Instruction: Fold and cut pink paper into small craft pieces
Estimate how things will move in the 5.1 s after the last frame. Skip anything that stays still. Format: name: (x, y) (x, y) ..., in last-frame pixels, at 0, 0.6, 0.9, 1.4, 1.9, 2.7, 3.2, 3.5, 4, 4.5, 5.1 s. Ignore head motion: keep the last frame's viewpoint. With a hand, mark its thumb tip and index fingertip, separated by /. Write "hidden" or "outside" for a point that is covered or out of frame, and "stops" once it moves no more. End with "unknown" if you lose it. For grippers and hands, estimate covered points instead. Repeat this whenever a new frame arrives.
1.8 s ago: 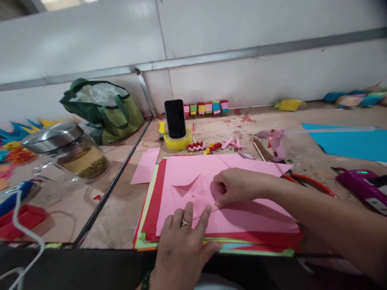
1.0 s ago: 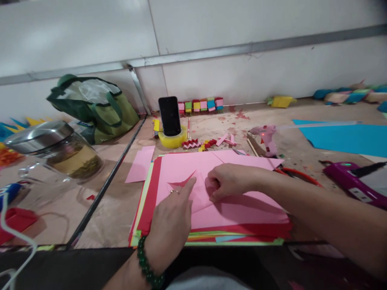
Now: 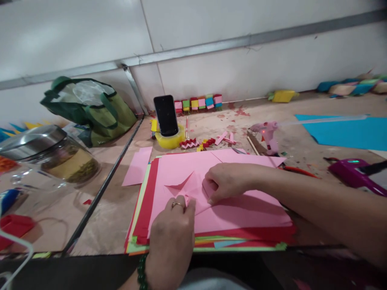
folded pink paper piece: (189, 190) (188, 191) (188, 193) (188, 193) (189, 193) (193, 193) (194, 193) (190, 190) (189, 188) (186, 196) (181, 203)
left hand: (182, 213)/(192, 200) (190, 217)/(205, 200) (190, 221)/(203, 202) (186, 223)/(205, 201) (188, 222)/(205, 200) (191, 200)/(190, 198) (189, 199)/(191, 201) (195, 212)/(206, 209) (193, 213)/(201, 222) (176, 237)/(193, 226) (182, 248)/(181, 228)

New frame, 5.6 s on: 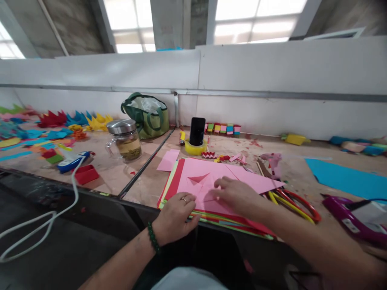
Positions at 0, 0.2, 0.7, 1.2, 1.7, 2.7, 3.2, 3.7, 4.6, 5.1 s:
folded pink paper piece: (200, 188) (200, 188) (200, 188) (200, 188) (206, 192) (207, 168) (203, 160) (207, 154) stops
left hand: (198, 214)/(198, 209) (199, 216)/(197, 211) (198, 215)/(200, 205) (196, 204)/(194, 205) (202, 184)/(196, 179) (208, 154)/(211, 159) (204, 152)/(204, 154) (200, 144)/(203, 143) (209, 160)/(209, 155) (209, 157)/(210, 162)
right hand: (219, 199)/(216, 199) (225, 208)/(219, 209) (232, 206)/(221, 202) (228, 205)/(217, 201) (221, 190)/(215, 188) (214, 156)/(216, 159) (209, 170)/(205, 159) (211, 160)/(209, 160) (213, 158)/(211, 159) (214, 157)/(213, 156)

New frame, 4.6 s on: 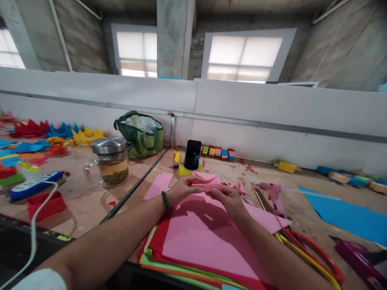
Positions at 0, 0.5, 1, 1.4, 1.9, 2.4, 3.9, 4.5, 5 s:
folded pink paper piece: (205, 180) (206, 182) (207, 180) (204, 184) (205, 182) (205, 184) (204, 190) (201, 187) (202, 192)
left hand: (207, 191)/(206, 184) (206, 188)/(207, 192) (208, 187)/(202, 184) (201, 174)/(208, 183) (206, 186)/(206, 191) (205, 187)/(203, 175) (199, 185)/(200, 185) (196, 170)/(194, 180) (205, 185)/(198, 187)
right hand: (211, 188)/(208, 189) (212, 188)/(210, 184) (212, 185)/(214, 190) (211, 190)/(211, 189) (210, 187)/(210, 189) (207, 189)/(210, 183) (210, 191)/(207, 185) (207, 198)/(203, 188) (204, 196)/(204, 189)

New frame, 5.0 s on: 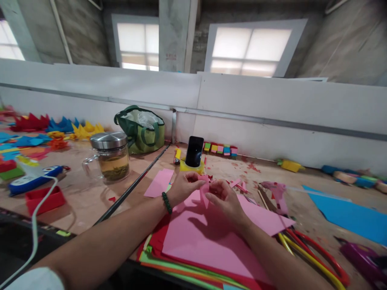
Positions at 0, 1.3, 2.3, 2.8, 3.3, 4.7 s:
folded pink paper piece: (204, 190) (211, 194) (214, 192) (214, 193) (211, 197) (209, 201)
left hand: (208, 182)/(200, 184) (213, 187)/(215, 195) (210, 196)/(223, 190) (211, 195)/(220, 191) (212, 192)/(212, 199) (213, 192)/(216, 195)
right hand: (206, 194)/(206, 187) (206, 195)/(205, 202) (219, 192)/(219, 191) (218, 194)/(217, 190) (214, 197)/(213, 195) (216, 192)/(216, 196)

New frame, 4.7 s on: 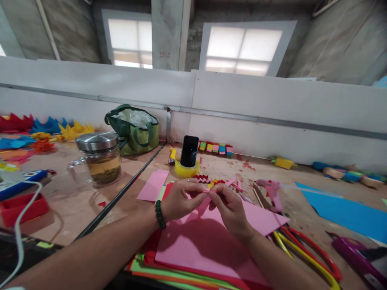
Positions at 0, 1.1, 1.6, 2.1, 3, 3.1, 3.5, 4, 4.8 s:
left hand: (208, 194)/(211, 196) (209, 191)/(209, 194) (206, 192)/(202, 197) (207, 192)/(201, 197) (210, 195)/(204, 201) (210, 195)/(204, 201) (210, 195)/(209, 201) (212, 196)/(214, 200) (208, 190)/(204, 196)
right hand: (211, 193)/(211, 197) (211, 196)/(210, 189) (211, 194)/(209, 187) (209, 194)/(209, 194) (210, 195)/(208, 193) (210, 195)/(208, 193) (211, 191)/(210, 196) (212, 189)/(210, 194) (214, 191)/(207, 190)

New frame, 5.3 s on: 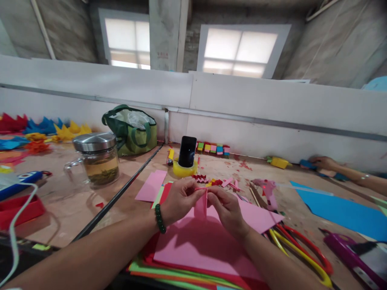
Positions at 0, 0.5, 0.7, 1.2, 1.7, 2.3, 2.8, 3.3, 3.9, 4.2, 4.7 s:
folded pink paper piece: (202, 204) (201, 205) (202, 205) (207, 205) (209, 205) (209, 204) (209, 203) (210, 204) stops
left hand: (205, 189)/(197, 197) (205, 191)/(196, 199) (206, 192)/(197, 200) (206, 198)/(207, 202) (209, 195)/(212, 199) (209, 192)/(211, 198) (208, 193)/(213, 203) (208, 193)/(212, 197) (208, 194)/(212, 203) stops
right hand: (208, 194)/(201, 193) (206, 196)/(204, 194) (207, 194)/(205, 195) (210, 190)/(209, 198) (211, 189)/(211, 197) (213, 188)/(211, 196) (213, 187)/(212, 195) (210, 187)/(208, 192) (209, 188)/(210, 195) stops

